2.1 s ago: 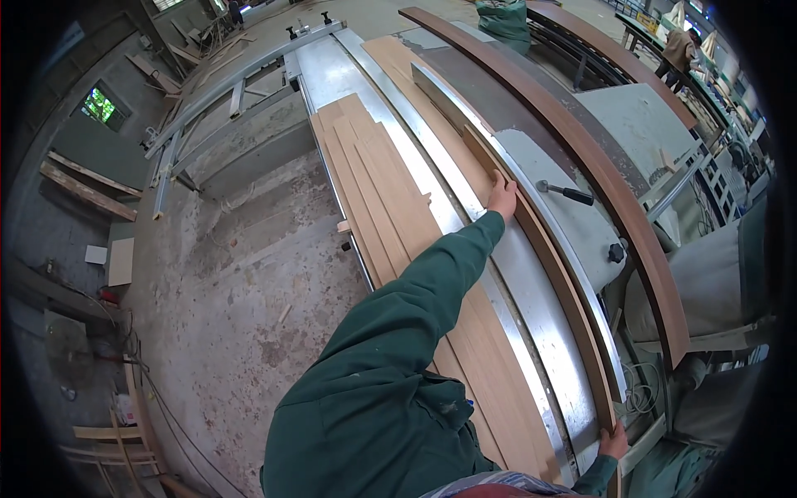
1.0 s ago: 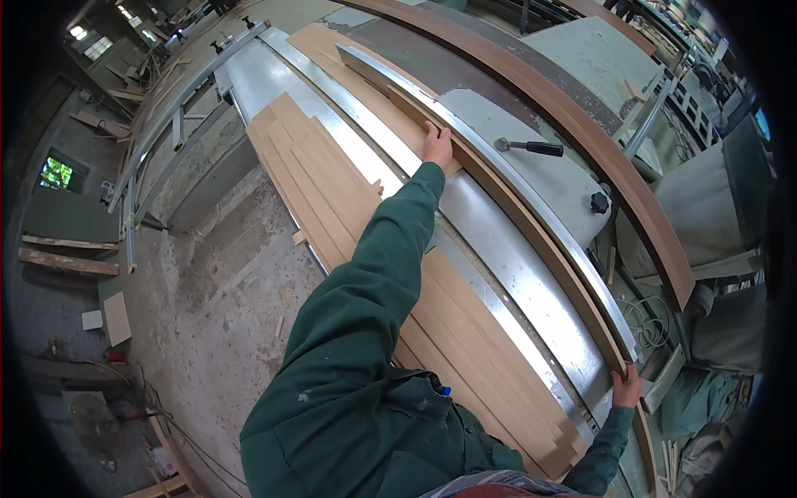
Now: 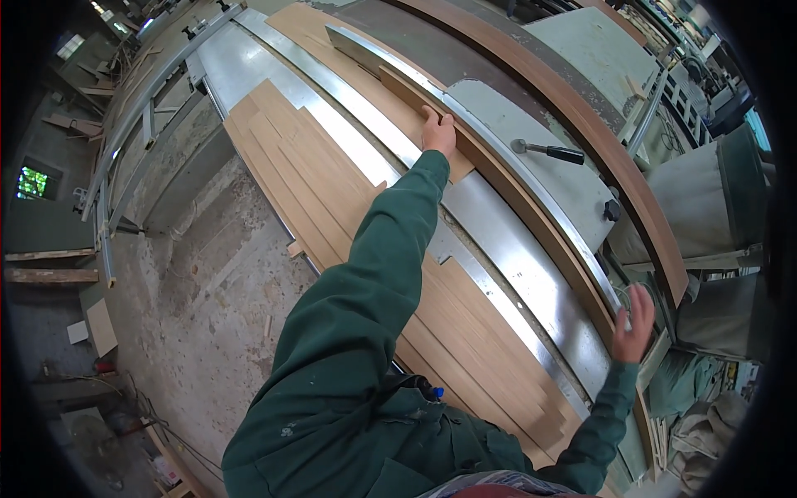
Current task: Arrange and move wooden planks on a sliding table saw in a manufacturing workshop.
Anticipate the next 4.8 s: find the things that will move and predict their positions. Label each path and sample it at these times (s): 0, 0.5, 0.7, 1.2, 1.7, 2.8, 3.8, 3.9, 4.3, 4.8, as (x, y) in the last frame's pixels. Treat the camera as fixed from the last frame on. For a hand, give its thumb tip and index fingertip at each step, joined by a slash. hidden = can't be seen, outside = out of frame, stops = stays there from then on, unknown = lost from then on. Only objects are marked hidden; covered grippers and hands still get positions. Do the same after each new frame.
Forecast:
long thin wooden plank: (521, 199) (506, 181) (497, 169) (486, 158) (475, 147) (457, 135) (432, 107) (421, 102) (418, 95) (431, 107)
left hand: (452, 114)/(425, 107) (444, 110)/(420, 101) (439, 106)/(416, 98) (429, 98)/(406, 91) (417, 89)/(395, 83) (403, 76)/(383, 72) (374, 55)/(358, 54) (367, 53)/(352, 53) (378, 56)/(366, 58) (412, 79)/(393, 76)
right hand: (625, 311)/(634, 288) (527, 226)/(517, 188) (524, 210)/(510, 176) (514, 196)/(497, 161) (505, 179)/(485, 148) (492, 159)/(469, 132) (454, 122)/(432, 97) (446, 120)/(424, 94) (445, 118)/(425, 90) (449, 114)/(429, 92)

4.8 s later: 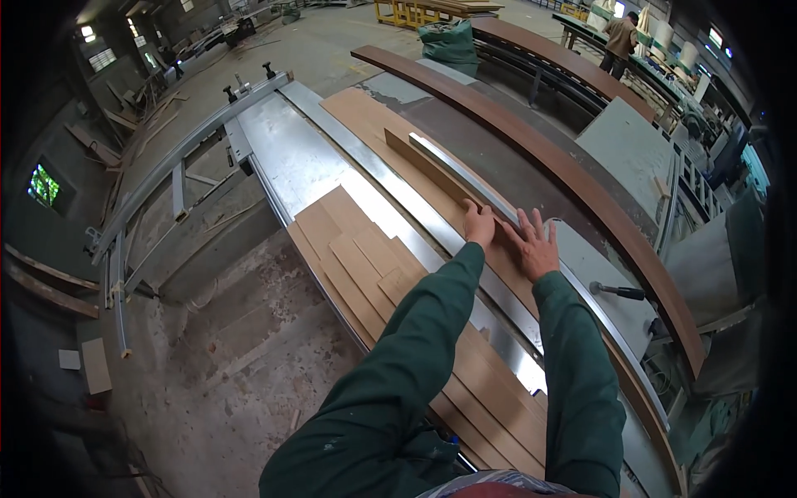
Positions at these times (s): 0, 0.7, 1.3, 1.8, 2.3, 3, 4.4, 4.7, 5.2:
long thin wooden plank: (506, 237) (527, 260) (518, 251) (510, 242) (525, 257) (533, 266) (547, 280) (543, 273) (521, 250)
left hand: (487, 205)/(464, 196) (474, 193)/(452, 187) (446, 169)/(428, 165) (439, 163)/(427, 165) (510, 228)/(491, 224) (471, 194)/(452, 189) (510, 231)/(484, 221) (496, 214)/(471, 204) (466, 187)/(444, 180)
right hand: (525, 247)/(508, 224) (580, 324)/(572, 294) (558, 295)/(546, 266) (542, 275)/(526, 245) (534, 263)/(521, 236) (591, 337)/(582, 314) (589, 328)/(577, 304) (598, 349)/(591, 320) (576, 321)/(565, 289)

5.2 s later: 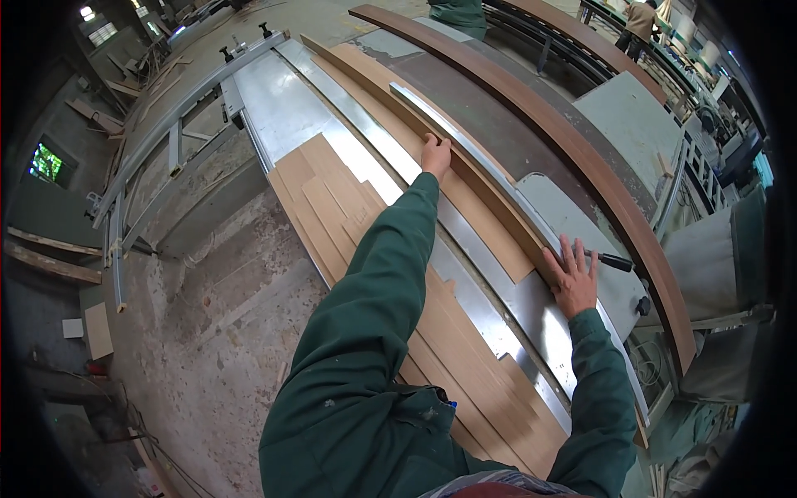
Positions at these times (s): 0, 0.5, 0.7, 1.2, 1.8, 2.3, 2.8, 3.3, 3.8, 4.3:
long thin wooden plank: (501, 204) (502, 205) (509, 224) (496, 218) (497, 207) (490, 198) (497, 205) (483, 191) (480, 185) (460, 163)
left hand: (447, 138)/(427, 131) (438, 140)/(425, 137) (494, 193)/(474, 185) (464, 174)/(458, 174) (458, 152)/(443, 149) (453, 148)/(434, 144) (452, 155)/(443, 154) (468, 163)/(447, 158) (466, 160)/(445, 155) (432, 122)/(416, 118)
right hand: (557, 286)/(545, 248) (538, 249)/(519, 222) (534, 248)/(521, 224) (576, 310)/(565, 285) unknown

